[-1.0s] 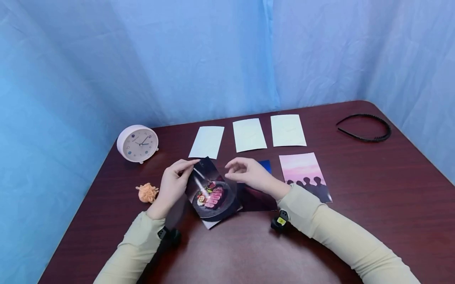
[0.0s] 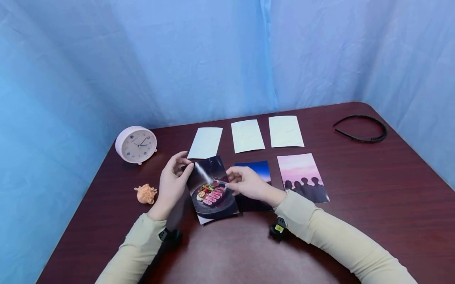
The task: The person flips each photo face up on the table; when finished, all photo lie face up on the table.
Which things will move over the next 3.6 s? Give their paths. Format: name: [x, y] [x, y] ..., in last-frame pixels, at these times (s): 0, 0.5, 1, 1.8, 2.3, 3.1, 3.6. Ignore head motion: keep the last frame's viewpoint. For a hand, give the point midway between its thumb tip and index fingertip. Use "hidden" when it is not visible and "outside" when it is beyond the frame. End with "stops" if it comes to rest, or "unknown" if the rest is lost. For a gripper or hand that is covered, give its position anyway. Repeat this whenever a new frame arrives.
photo of a steak dish: [212, 189] [210, 178] [204, 175] [205, 182] stops
left hand: [195, 157] [197, 169] [195, 172] [195, 178] [195, 182] stops
right hand: [229, 182] [229, 175] [224, 171] [223, 177] [223, 181] [223, 182] [224, 178]

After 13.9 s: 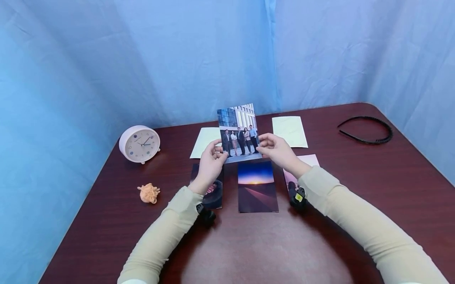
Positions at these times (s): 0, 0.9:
photo of a business group by a building: [239, 133] [248, 121]
left hand: [230, 145] [237, 133]
right hand: [260, 143] [266, 130]

